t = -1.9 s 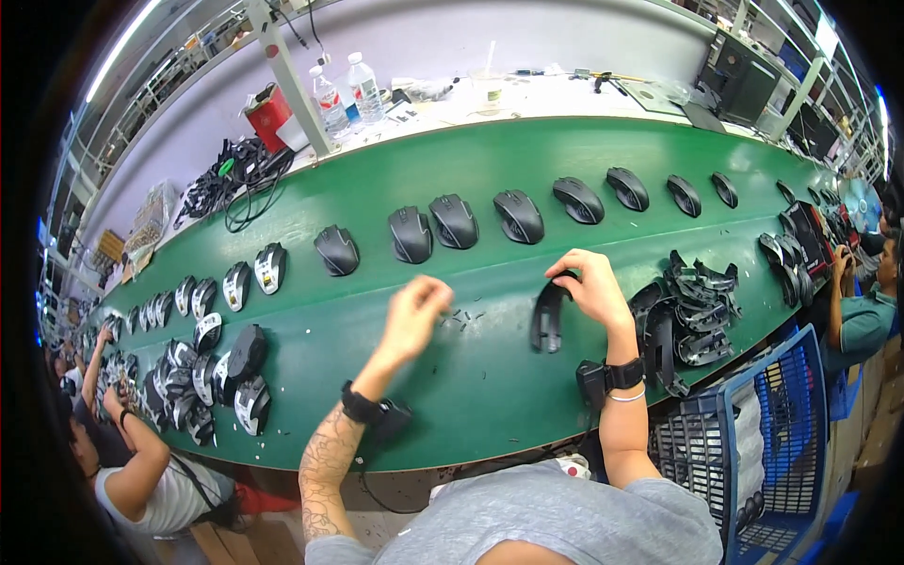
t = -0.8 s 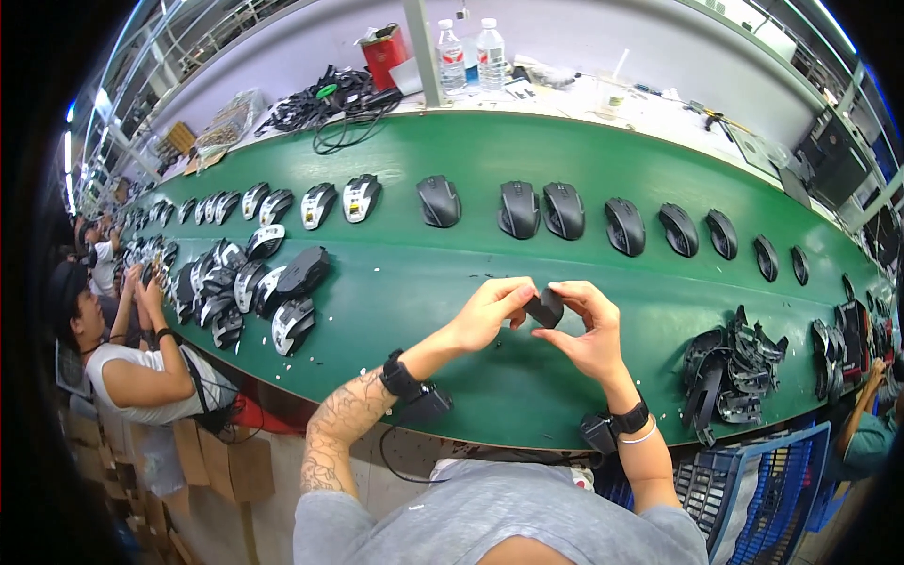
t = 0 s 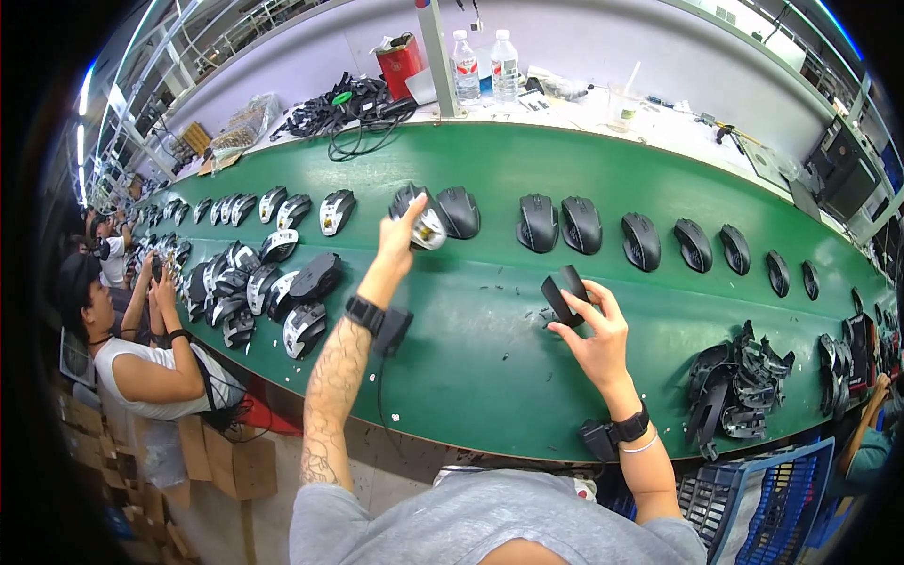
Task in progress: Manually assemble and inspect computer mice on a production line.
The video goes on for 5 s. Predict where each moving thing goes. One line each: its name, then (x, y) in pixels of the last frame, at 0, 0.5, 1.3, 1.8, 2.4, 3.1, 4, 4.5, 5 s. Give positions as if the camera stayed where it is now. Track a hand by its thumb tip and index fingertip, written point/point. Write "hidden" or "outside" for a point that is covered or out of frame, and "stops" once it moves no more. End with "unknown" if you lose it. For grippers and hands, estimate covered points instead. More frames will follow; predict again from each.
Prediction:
black mouse top cover: (564, 295) (552, 305) (527, 304) (526, 300) (525, 300) (413, 204) (448, 236) stops
computer mouse body: (420, 216) (499, 278) (508, 298) (511, 296) (513, 299) (410, 202) (448, 232) stops
left hand: (422, 198)/(420, 203) (489, 273)/(497, 262) (524, 309)/(491, 273) (518, 303)/(499, 269) (474, 268)/(505, 273) (401, 175)/(410, 186) (491, 305)/(488, 297) (492, 327)/(489, 324) (506, 337)/(498, 328)
right hand: (556, 327)/(565, 294) (537, 329)/(564, 283) (519, 334)/(543, 283) (550, 309)/(541, 313) (548, 303)/(541, 312) (667, 316)/(691, 304) (700, 409)/(708, 386) (703, 407)/(717, 384) (723, 400)/(743, 373)

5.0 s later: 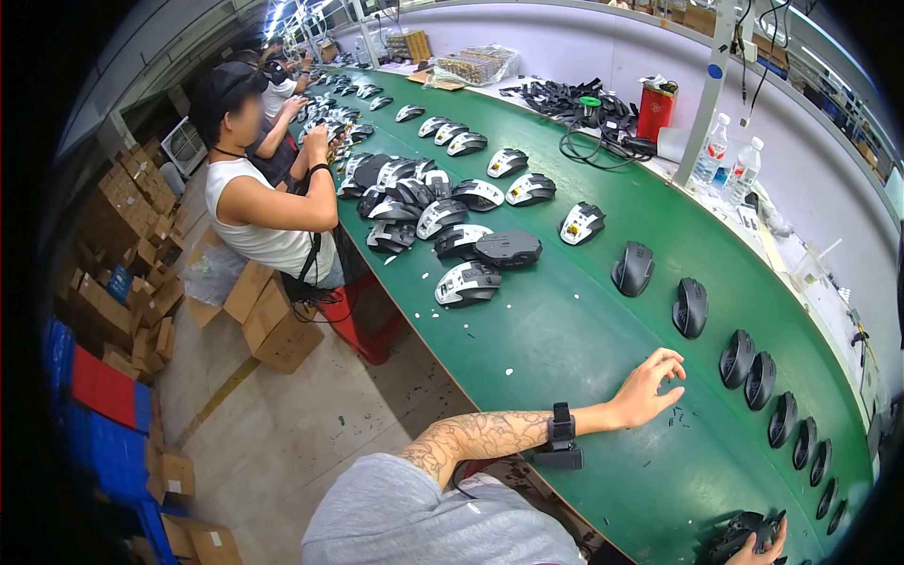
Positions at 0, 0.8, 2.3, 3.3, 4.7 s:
black mouse top cover: (749, 533) (687, 396) (725, 394) (709, 367) (702, 363)
computer mouse body: (581, 223) (581, 223) (613, 212) (715, 352) (700, 356)
left hand: (680, 392)/(678, 381) (679, 407)/(686, 393) (620, 222)/(585, 193) (699, 339)/(704, 340) (706, 364)/(704, 342)
right hand: (757, 537)/(783, 524) (678, 433)/(735, 401) (710, 405)/(730, 389) (695, 393)/(738, 370) (712, 386)/(707, 382)

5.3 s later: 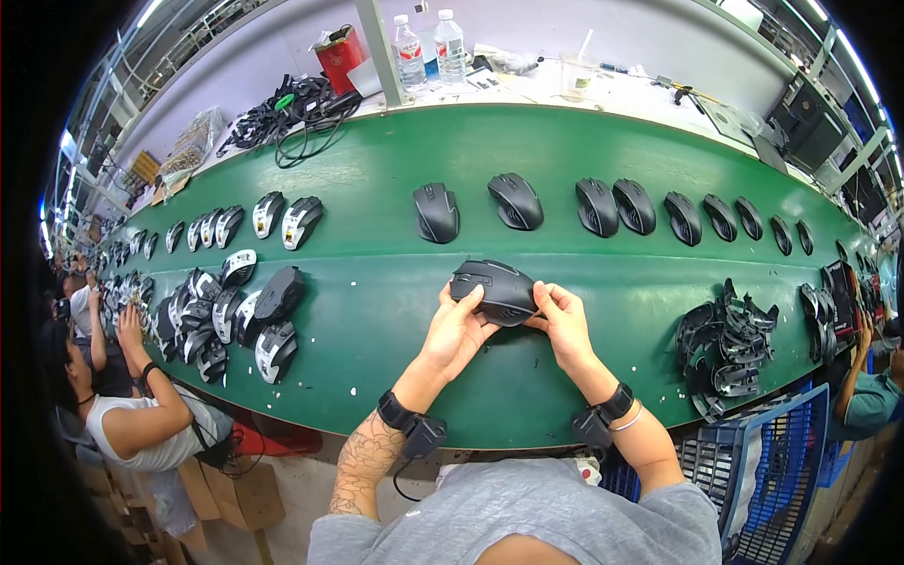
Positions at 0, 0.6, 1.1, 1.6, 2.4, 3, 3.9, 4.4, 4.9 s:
black mouse top cover: (503, 291) (413, 231) (396, 188) (415, 234) stops
computer mouse body: (493, 292) (408, 235) (392, 186) (413, 232) stops
black mouse top cover: hidden hidden hidden hidden hidden (699, 332) (493, 299) (517, 345) (538, 333)
left hand: (478, 287)/(473, 272) (389, 220)/(403, 219) (392, 172)/(364, 159) (500, 258)/(483, 213) (483, 306)/(471, 281) (493, 361)/(481, 336) (459, 290)/(473, 282) (499, 343)/(513, 338) (438, 289)/(421, 269)
right hand: (540, 282)/(527, 299) (586, 269)/(584, 261) (685, 301)/(683, 280) (688, 305)/(678, 302) (697, 325)/(687, 306) (723, 334)/(719, 320) (530, 313)/(504, 279) (530, 359)/(516, 321) (542, 354)/(535, 335)

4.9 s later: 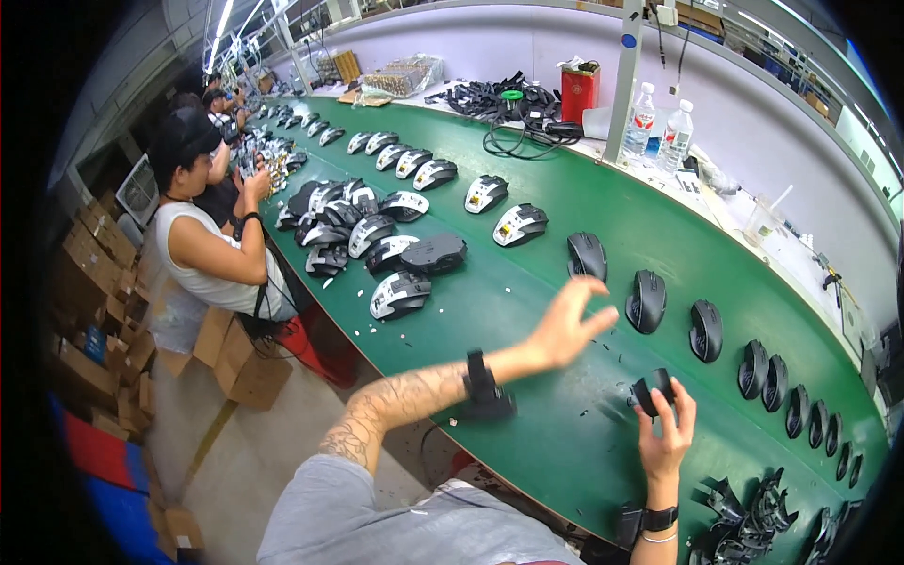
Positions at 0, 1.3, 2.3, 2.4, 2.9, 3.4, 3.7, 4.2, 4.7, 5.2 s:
black mouse top cover: (653, 391) (676, 358) (647, 351) (648, 351) (647, 353) (645, 346) (644, 347) (653, 353) (622, 297) (557, 212)
computer mouse body: (520, 225) (593, 235) (649, 340) (650, 341) (645, 346) (643, 340) (643, 340) (656, 346) (623, 297) (591, 240)
left hand: (604, 310)/(597, 287) (605, 224)/(596, 225) (624, 322)/(637, 320) (623, 323)/(640, 323) (646, 368)/(634, 333) (646, 357)/(636, 322) (636, 337)/(634, 324) (642, 327)/(650, 342) (604, 277)/(611, 287) (581, 222)/(569, 208)
right hand: (642, 411)/(653, 391) (658, 387)/(681, 354) (635, 382)/(672, 352) (635, 381)/(672, 351) (632, 385)/(661, 348) (658, 369)/(649, 367) (656, 366)/(649, 370) (673, 359)/(669, 353) (713, 481)/(744, 447) (705, 482)/(731, 455)

